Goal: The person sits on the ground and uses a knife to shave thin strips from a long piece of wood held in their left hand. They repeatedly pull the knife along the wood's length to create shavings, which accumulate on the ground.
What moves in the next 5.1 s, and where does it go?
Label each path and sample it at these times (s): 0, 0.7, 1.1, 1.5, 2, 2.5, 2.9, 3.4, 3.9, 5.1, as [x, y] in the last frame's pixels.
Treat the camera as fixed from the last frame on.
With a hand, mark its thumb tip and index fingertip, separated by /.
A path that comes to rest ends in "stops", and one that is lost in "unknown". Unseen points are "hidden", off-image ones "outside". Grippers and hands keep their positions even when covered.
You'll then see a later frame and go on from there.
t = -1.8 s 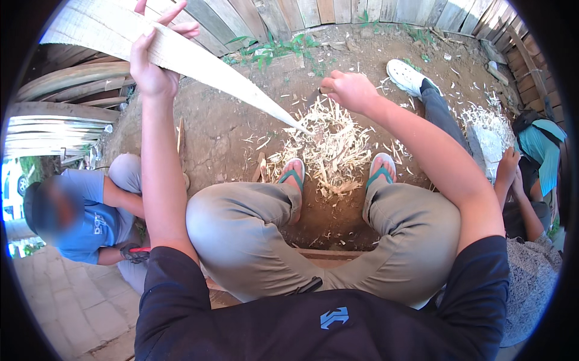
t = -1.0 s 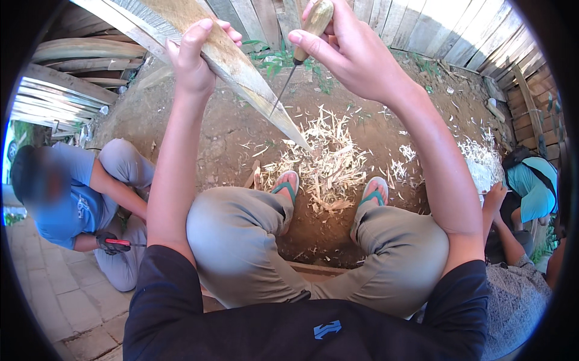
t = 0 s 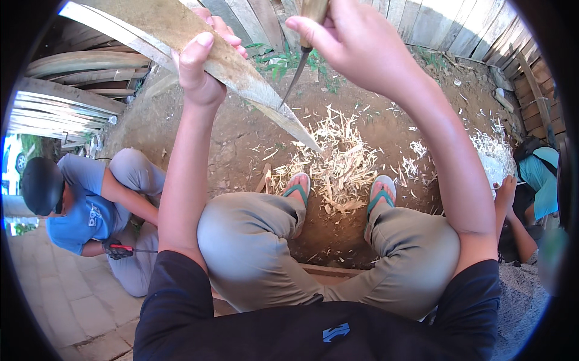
long tapered piece of wood: [206, 56] [199, 45] [200, 55] [193, 60] [198, 61] [210, 63] [211, 71] stops
wooden-handled knife: [306, 49] [305, 48] [302, 82] [298, 69] [299, 65] [301, 72] [300, 85] [298, 99] [297, 101] [294, 107]
left hand: [201, 39]/[211, 21] [189, 56]/[220, 22] [187, 62]/[222, 27] [173, 67]/[208, 34] [179, 62]/[209, 35] [178, 65]/[215, 33] [173, 66]/[213, 33] [169, 65]/[211, 33] [163, 61]/[204, 31] [163, 63]/[205, 32]
right hand: [298, 20]/[328, 3] [293, 30]/[319, 7] [290, 63]/[305, 34] [288, 52]/[308, 25] [286, 50]/[314, 27] [298, 49]/[320, 27] [290, 65]/[305, 32] [286, 70]/[298, 45] [293, 79]/[307, 56] [287, 68]/[293, 46]

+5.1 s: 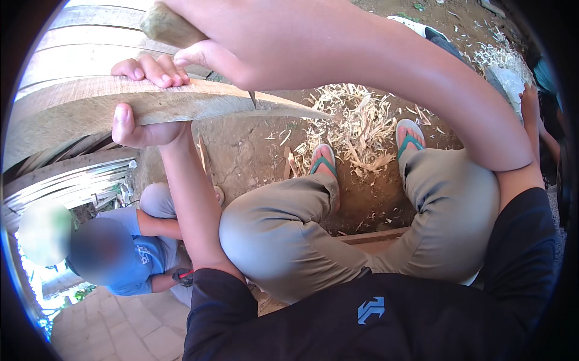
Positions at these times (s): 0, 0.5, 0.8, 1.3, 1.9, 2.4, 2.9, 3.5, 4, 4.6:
long tapered piece of wood: [158, 101] [162, 96] [140, 85] [178, 75] [187, 95] [191, 95] [189, 93] [190, 92] [194, 91] [189, 103]
wooden-handled knife: [251, 92] [255, 86] [237, 72] [241, 61] [214, 73] [227, 75] [211, 93] [222, 88] [241, 68] [230, 103]
left hand: [116, 119]/[134, 74] [117, 113]/[135, 66] [118, 103]/[131, 52] [115, 85]/[144, 37] [89, 100]/[139, 34] [88, 106]/[137, 40] [92, 103]/[142, 36] [90, 107]/[136, 39] [87, 105]/[133, 34] [86, 122]/[122, 50]
right hand: [220, 60]/[219, 35] [212, 54]/[204, 28] [181, 47]/[166, 28] [176, 13]/[194, 15] outside/[180, 23] [169, 4]/[202, 27] [152, 29]/[186, 50] [167, 13]/[198, 45] outside/[213, 31] [178, 37]/[217, 68]

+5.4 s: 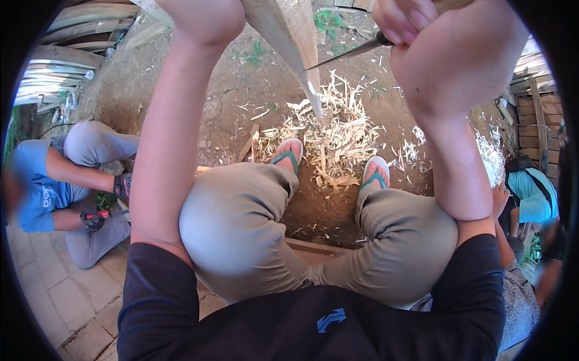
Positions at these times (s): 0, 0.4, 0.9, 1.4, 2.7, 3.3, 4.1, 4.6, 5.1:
long tapered piece of wood: [283, 20] [283, 24] [280, 25] [284, 24] [269, 17] [266, 3] outside outside outside
wooden-handled knife: [381, 40] [366, 45] [364, 42] [353, 50] [357, 47] [359, 58] [370, 45] [368, 48] [364, 43]
right hand: outside outside/[397, 24] outside/[394, 12] outside outside outside/[388, 10] outside/[403, 6] outside/[394, 2] outside/[391, 3]

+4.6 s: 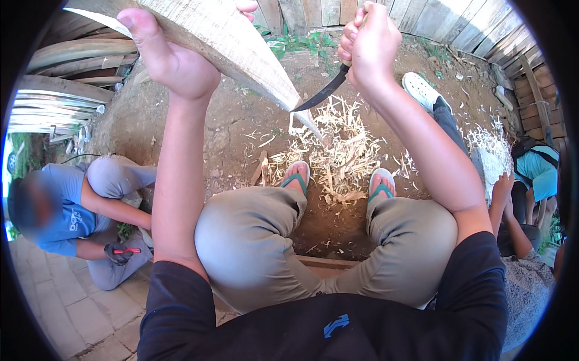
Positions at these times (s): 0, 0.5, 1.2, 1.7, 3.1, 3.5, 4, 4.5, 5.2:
wooden-handled knife: [344, 69] [327, 71] [340, 68] [328, 77] [323, 84] [317, 90] [319, 88] [320, 91] [318, 107]
right hand: [366, 3]/[358, 20] outside/[344, 28] [368, 1]/[357, 22] [349, 5]/[340, 32] [327, 24]/[315, 52] [329, 33]/[316, 58] [327, 31]/[314, 54] [313, 27]/[308, 54] [310, 44]/[308, 70]

